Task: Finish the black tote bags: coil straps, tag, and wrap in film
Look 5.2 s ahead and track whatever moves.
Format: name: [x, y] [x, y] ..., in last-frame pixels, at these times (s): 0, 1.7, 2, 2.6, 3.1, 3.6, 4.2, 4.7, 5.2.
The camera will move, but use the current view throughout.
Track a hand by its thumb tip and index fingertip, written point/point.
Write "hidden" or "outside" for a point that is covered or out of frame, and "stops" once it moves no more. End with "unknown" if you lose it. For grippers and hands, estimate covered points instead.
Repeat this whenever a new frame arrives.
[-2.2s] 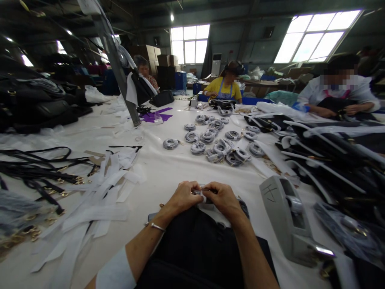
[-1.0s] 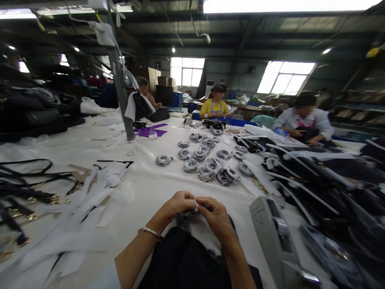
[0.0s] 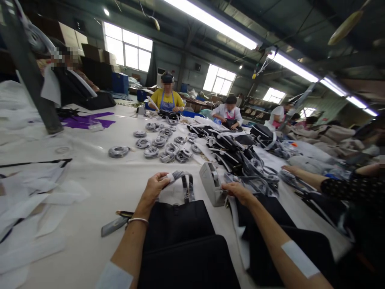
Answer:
film-wrapped bag handle strap: [179, 175] [175, 174] [176, 175] [173, 174] [174, 175] [166, 176] [171, 173] stops
left hand: [172, 179]/[169, 175] [169, 179]/[168, 175] [169, 179]/[168, 175] [170, 179]/[169, 175] [170, 180]/[169, 175] [170, 178]/[165, 173] [150, 169]/[147, 165] [155, 170]/[153, 166] [171, 180]/[171, 176]
right hand: [221, 185]/[223, 190] [231, 200]/[233, 205] [237, 196]/[239, 201] [169, 176]/[174, 168] [170, 177]/[178, 172] [169, 181]/[165, 175] [184, 184]/[181, 178] [267, 255]/[268, 230] [255, 248]/[253, 225]

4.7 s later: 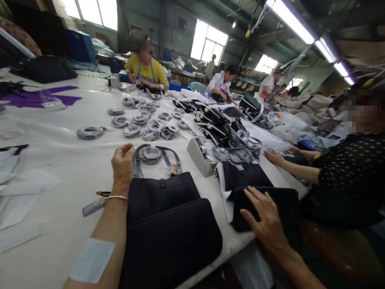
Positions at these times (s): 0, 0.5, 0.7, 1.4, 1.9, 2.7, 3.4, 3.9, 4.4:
black tote bag: [168, 221] [168, 221] [168, 221] [165, 240] [164, 238] [164, 235] [166, 238] [163, 240] [149, 240]
left hand: [133, 149]/[131, 145] [150, 157]/[151, 154] [146, 218]/[145, 213] [125, 232]/[117, 240] [117, 192]/[116, 213] [118, 200]/[117, 203] [118, 226]/[117, 218] [121, 239]/[108, 242] [102, 234]/[94, 235]
right hand: [244, 210]/[246, 191] [235, 205]/[234, 188] [240, 206]/[238, 187] [193, 207]/[194, 202] [192, 209]/[192, 205] [190, 209]/[191, 205] [191, 209]/[193, 206] [191, 206]/[192, 189] [148, 251]/[144, 220]

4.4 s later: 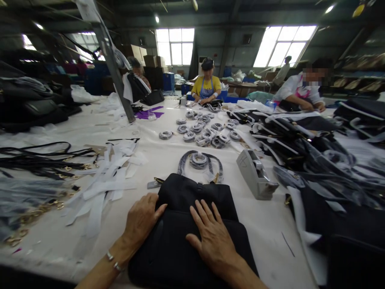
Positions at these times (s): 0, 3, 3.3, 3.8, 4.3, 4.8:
black tote bag: [189, 229] [190, 242] stops
white foam strip in film sleeve: hidden outside [216, 205] [198, 186] [204, 192] [205, 191]
left hand: [162, 204]/[158, 202] [195, 230]/[192, 224] [185, 225]/[191, 222] [158, 194]/[158, 189] [158, 193]/[158, 189] [149, 192]/[148, 189]
right hand: [188, 238]/[188, 209] outside [222, 225]/[217, 204] [182, 218]/[181, 208] [265, 198]/[256, 188] [295, 192]/[299, 195]

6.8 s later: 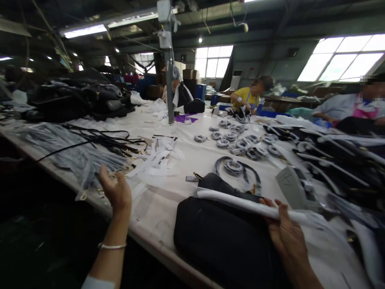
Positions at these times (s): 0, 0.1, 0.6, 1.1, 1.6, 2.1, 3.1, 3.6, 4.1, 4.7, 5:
black tote bag: [226, 231] [226, 231] [226, 231] [226, 231] [233, 220] [232, 237] [233, 238] [236, 211] [236, 202] [240, 209] [242, 208]
white foam strip in film sleeve: [253, 207] [251, 204] [255, 213] [234, 209] [230, 208] hidden hidden hidden hidden hidden hidden
right hand: [280, 201]/[277, 201] [281, 201]/[277, 201] [285, 235]/[290, 243] [257, 231]/[255, 217] [259, 232]/[260, 227] [266, 227]/[269, 234] [298, 284]/[269, 256] [296, 253]/[282, 238] [279, 202]/[284, 226] [289, 218]/[282, 225] [289, 215]/[297, 204]

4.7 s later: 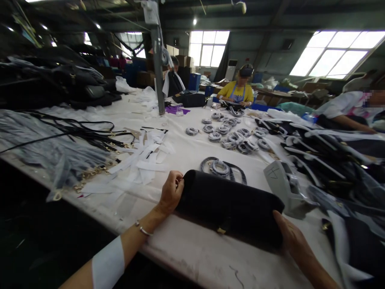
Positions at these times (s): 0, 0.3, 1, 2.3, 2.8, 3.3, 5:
black tote bag: [229, 207] [231, 206] [210, 257] [212, 222] [211, 216] [213, 218] [228, 244]
white foam strip in film sleeve: hidden hidden hidden hidden [190, 270] [192, 226] [229, 184]
left hand: [182, 180]/[182, 179] [187, 189]/[183, 178] [161, 226]/[164, 233] [186, 248]/[191, 243] [186, 220]/[187, 229] unknown
right hand: [274, 213]/[267, 218] [275, 211]/[282, 198] [253, 245]/[248, 225] unknown

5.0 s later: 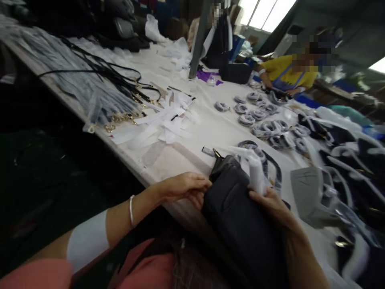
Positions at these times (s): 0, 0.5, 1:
black tote bag: [244, 221] [255, 208] [234, 220]
white foam strip in film sleeve: [256, 170] [242, 167] [230, 164]
left hand: [209, 181]/[211, 191] [235, 199]/[267, 202] unknown

